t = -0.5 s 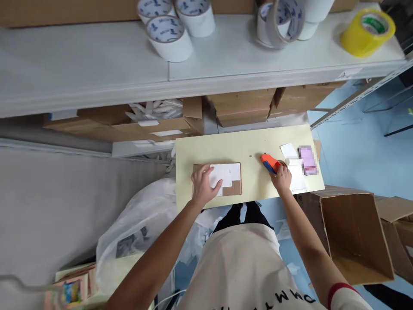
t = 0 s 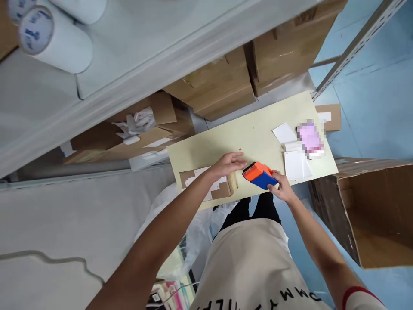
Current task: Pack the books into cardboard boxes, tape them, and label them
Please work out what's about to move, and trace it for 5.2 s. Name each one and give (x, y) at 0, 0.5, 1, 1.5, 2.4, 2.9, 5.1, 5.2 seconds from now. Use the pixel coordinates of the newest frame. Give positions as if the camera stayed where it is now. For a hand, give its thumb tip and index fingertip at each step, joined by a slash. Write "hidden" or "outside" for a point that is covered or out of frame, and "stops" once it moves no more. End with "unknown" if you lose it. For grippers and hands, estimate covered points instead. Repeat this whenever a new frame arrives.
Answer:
small cardboard box: (208, 184) (208, 184) (206, 186) (203, 187) (216, 174) (208, 167) (200, 167) (200, 168)
orange and blue tape dispenser: (260, 176) (253, 199) (242, 204) (243, 198) (258, 199) (239, 168) (232, 160) (232, 159)
left hand: (247, 163)/(244, 155) (238, 172)/(233, 173) (231, 169)/(228, 163) (219, 186)/(222, 172) (220, 152)/(219, 145) (200, 164)/(187, 152) (216, 182)/(206, 157) (218, 182)/(211, 156)
right hand: (265, 184)/(270, 187) (260, 198)/(257, 210) (249, 202)/(244, 214) (250, 191)/(243, 198) (262, 205)/(253, 183) (243, 176)/(239, 159) (234, 162)/(231, 156) (234, 164)/(230, 155)

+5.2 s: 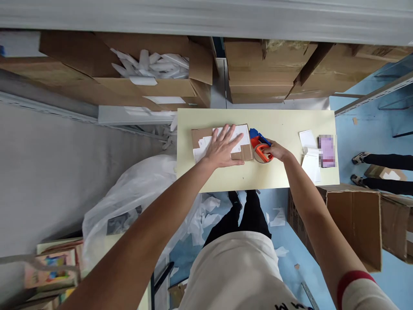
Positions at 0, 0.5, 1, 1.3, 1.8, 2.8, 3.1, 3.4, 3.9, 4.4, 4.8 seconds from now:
small cardboard box: (222, 145) (223, 145) (221, 151) (221, 151) (221, 151) (222, 143) (223, 146) (234, 157) (240, 157) (235, 161) (234, 162)
orange and blue tape dispenser: (260, 146) (252, 182) (260, 176) (252, 205) (300, 81) outside stops
left hand: (242, 163)/(243, 135) (244, 162)/(244, 134) (248, 192)/(241, 180) (252, 211)/(245, 192) (282, 75)/(258, 97) (198, 112)/(192, 104) (194, 160)/(200, 158) (205, 168)/(205, 160) (218, 158)/(216, 154) (253, 166)/(255, 157) (300, 178)/(301, 175)
right hand: (262, 150)/(256, 142) (254, 187)/(243, 173) (264, 195)/(276, 169) (252, 223)/(245, 221) (302, 142)/(310, 120) (277, 129)/(278, 112) (248, 169)/(248, 146) (253, 170)/(256, 155) (260, 157)/(261, 155) (296, 170)/(300, 159) (300, 175)/(298, 163)

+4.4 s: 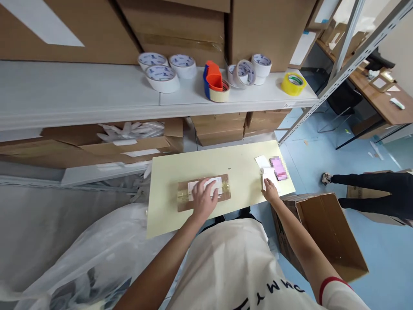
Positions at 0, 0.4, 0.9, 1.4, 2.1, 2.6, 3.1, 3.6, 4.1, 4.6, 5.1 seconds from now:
white shipping label: (268, 179) (267, 185) (267, 183) (255, 175) (255, 177) (255, 180) (257, 179) (256, 174) (262, 181) (231, 192) (221, 205)
strip of white labels: (268, 176) (268, 179) (270, 177) (270, 175) (269, 176) (268, 179) (267, 182) (267, 184) (270, 181) stops
left hand: (216, 189)/(217, 183) (261, 193)/(262, 190) (264, 183)/(260, 184) (266, 183)/(267, 180) (266, 182)/(265, 188) (265, 182)/(265, 189) (262, 182)/(262, 185) (257, 174)/(258, 175) (260, 174)/(258, 174) (225, 195)/(222, 193) (212, 216)/(214, 212)
right hand: (260, 188)/(261, 178) (267, 192)/(263, 182) (265, 193)/(266, 182) (264, 185)/(262, 186) (267, 184)/(266, 190) (265, 190)/(265, 191) (267, 192)/(268, 193) (268, 198)/(267, 196) (262, 179)/(262, 174) (237, 196)/(241, 185) (220, 212)/(219, 209)

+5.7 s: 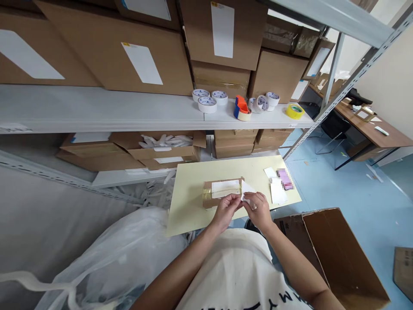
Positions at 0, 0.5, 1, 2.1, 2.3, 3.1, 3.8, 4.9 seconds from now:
white shipping label: (247, 190) (237, 196) (237, 194) (242, 191) (243, 186) (227, 182) (198, 185) (225, 198)
white label backing paper: hidden hidden hidden (229, 195) (227, 191) (136, 142) hidden hidden
left hand: (242, 198)/(241, 200) (245, 201)/(243, 205) (245, 202)/(242, 207) (220, 194)/(217, 202) (212, 193)/(209, 201) (128, 152)/(129, 147) (182, 191)/(184, 197) (215, 197)/(211, 200)
right hand: (243, 201)/(241, 199) (241, 204)/(241, 204) (243, 202)/(241, 204) (254, 185)/(255, 190) (257, 182)/(258, 186) (236, 186)/(237, 192) (203, 191)/(205, 183) (236, 195)/(235, 196)

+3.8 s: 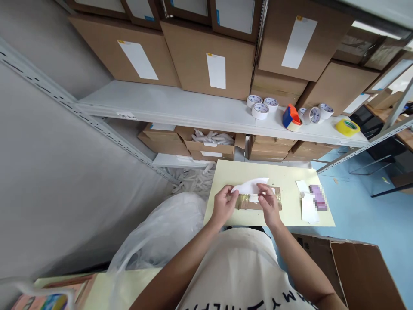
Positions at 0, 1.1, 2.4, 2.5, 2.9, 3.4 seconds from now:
white shipping label: (250, 187) (265, 203) (262, 195) (263, 194) (261, 194) (260, 196)
left hand: (237, 190)/(236, 195) (256, 200)/(251, 202) (255, 194)/(255, 190) (259, 201)/(262, 192) (257, 224)/(262, 200) (255, 207)/(258, 194)
right hand: (258, 195)/(256, 187) (276, 203)/(273, 203) (267, 200)/(265, 191) (264, 203)/(263, 192) (257, 215)/(260, 197) (264, 206)/(267, 192)

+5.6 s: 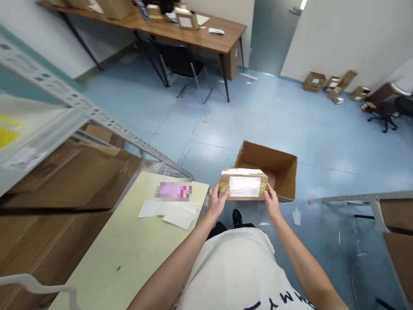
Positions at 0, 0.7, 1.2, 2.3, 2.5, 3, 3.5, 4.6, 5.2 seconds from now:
white shipping label: (245, 186) (249, 178) hidden hidden hidden hidden hidden hidden hidden
left hand: (227, 189)/(222, 182) (233, 182)/(230, 174) (192, 210)/(191, 205) outside outside outside outside unknown
right hand: (264, 192)/(266, 183) (262, 189)/(265, 182) (217, 198)/(217, 193) (139, 239)/(136, 238) outside outside outside unknown

